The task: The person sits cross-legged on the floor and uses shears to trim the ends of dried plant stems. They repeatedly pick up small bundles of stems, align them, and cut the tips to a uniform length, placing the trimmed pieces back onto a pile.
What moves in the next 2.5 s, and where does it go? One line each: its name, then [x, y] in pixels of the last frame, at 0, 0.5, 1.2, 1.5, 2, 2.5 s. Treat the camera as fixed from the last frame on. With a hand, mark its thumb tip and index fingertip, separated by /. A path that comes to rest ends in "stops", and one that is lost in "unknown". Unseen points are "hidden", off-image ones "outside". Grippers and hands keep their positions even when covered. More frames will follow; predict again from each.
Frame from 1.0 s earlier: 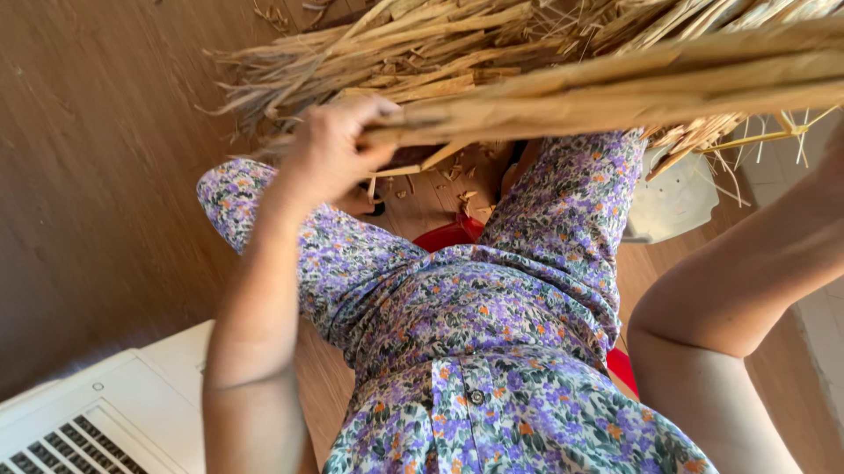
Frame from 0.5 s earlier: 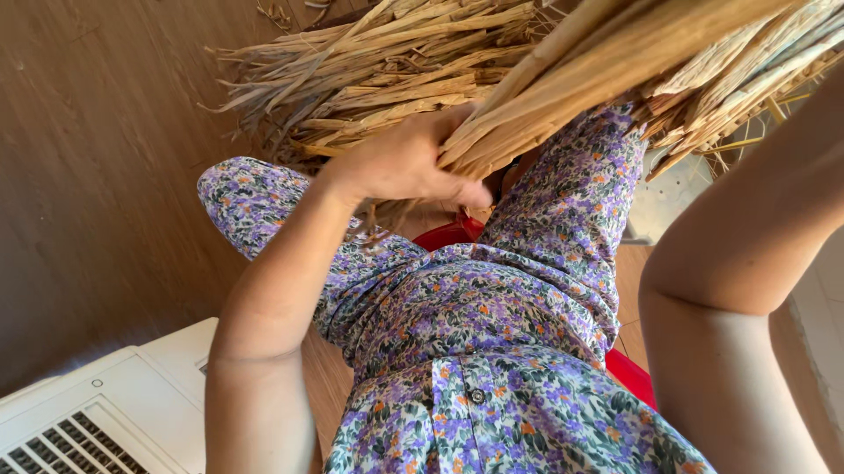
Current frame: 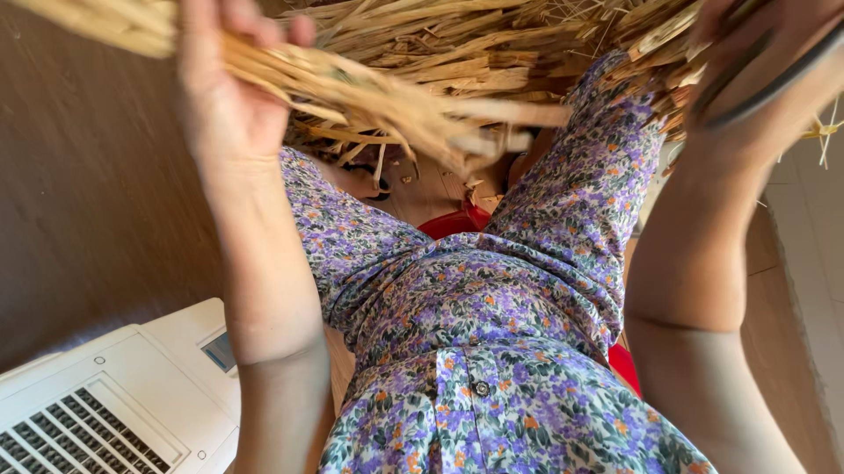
bundle of dried plant stems: [251, 59] [247, 98] [294, 108] [285, 108] [286, 109] [253, 109]
metal shears: [765, 66] [443, 184] [448, 156] [460, 154] [472, 145] [475, 165]
left hand: [194, 6]/[227, 12] [179, 79]/[193, 63] [260, 79]/[280, 65] [239, 79]/[257, 68] [248, 89]/[267, 74] [200, 90]/[214, 74]
right hand: [829, 6]/outside [429, 230]/[445, 167] [428, 188]/[451, 143] [436, 189]/[456, 147] [446, 173]/[461, 140] [446, 172]/[462, 143]

